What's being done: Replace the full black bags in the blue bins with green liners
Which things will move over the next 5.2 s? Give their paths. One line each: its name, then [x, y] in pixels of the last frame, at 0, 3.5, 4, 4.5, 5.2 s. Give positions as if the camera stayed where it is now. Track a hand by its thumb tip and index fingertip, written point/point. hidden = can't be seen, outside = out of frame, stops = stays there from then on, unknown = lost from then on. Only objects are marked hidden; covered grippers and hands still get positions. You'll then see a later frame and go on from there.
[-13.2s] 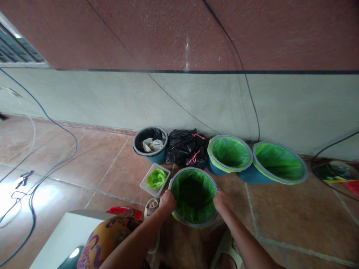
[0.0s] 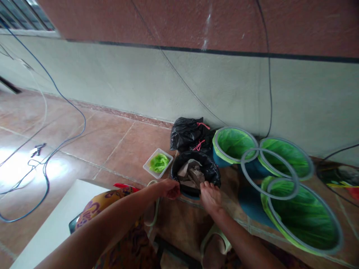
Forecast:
left hand: [180, 189]/[180, 192] [165, 164]/[165, 164] [168, 181]/[166, 179] [165, 166]/[167, 164] [166, 164]/[166, 167]
right hand: [205, 189]/[202, 189] [231, 161]/[232, 164] [225, 162]/[227, 164] [224, 163]/[225, 164] [227, 162]/[228, 164]

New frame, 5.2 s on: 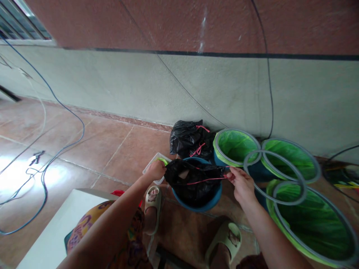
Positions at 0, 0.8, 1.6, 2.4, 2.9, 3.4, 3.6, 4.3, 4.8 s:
left hand: [165, 171]/[166, 173] [177, 170]/[178, 165] [166, 167]/[166, 167] [193, 181]/[196, 179] [197, 157]/[198, 162] [189, 138]/[187, 144] [194, 142]/[193, 146] [191, 148]/[192, 151] [200, 149]/[205, 142]
right hand: [229, 167]/[231, 169] [222, 171]/[223, 173] [237, 172]/[238, 173] [232, 174]/[233, 173] [226, 188]/[225, 176] [223, 199]/[225, 203] [230, 183]/[229, 182] [233, 175]/[231, 171] [212, 184]/[212, 193]

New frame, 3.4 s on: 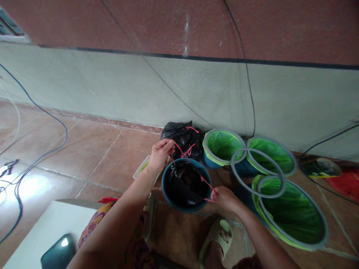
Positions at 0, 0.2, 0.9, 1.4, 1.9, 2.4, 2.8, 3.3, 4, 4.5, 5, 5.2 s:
left hand: [176, 140]/[175, 146] [180, 144]/[181, 148] [180, 149]/[180, 152] [186, 151]/[191, 143] [199, 163]/[199, 149] [205, 166]/[212, 165] [184, 164]/[191, 161] [199, 161]/[198, 168] [198, 163]/[196, 170] [201, 183]/[208, 189] [202, 173]/[202, 181] [200, 170]/[199, 178]
right hand: [213, 198]/[214, 202] [217, 182]/[216, 182] [219, 175]/[218, 170] [200, 184]/[200, 193] [209, 166]/[207, 175] [188, 172]/[188, 172] [196, 163]/[194, 174] [206, 168]/[204, 168] [209, 162]/[203, 163] [207, 171]/[201, 174] [216, 162]/[216, 152] [205, 168]/[202, 163]

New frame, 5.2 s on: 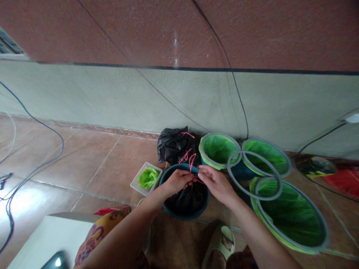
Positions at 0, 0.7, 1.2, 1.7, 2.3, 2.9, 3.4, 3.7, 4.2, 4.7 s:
left hand: [195, 176]/[195, 184] [190, 181]/[196, 184] [192, 176]/[195, 179] [190, 175]/[193, 179] [186, 178]/[186, 181] [200, 190]/[199, 189] [196, 176]/[193, 179] [193, 179]/[191, 179] [188, 180]/[194, 180] [192, 177]/[193, 179]
right hand: [199, 174]/[197, 169] [196, 178]/[190, 178] [193, 179]/[190, 178] [202, 174]/[200, 180] [205, 172]/[209, 179] [197, 176]/[199, 184] [195, 181]/[193, 183] [194, 182]/[195, 189] [196, 177]/[193, 178] [194, 179]/[193, 184]

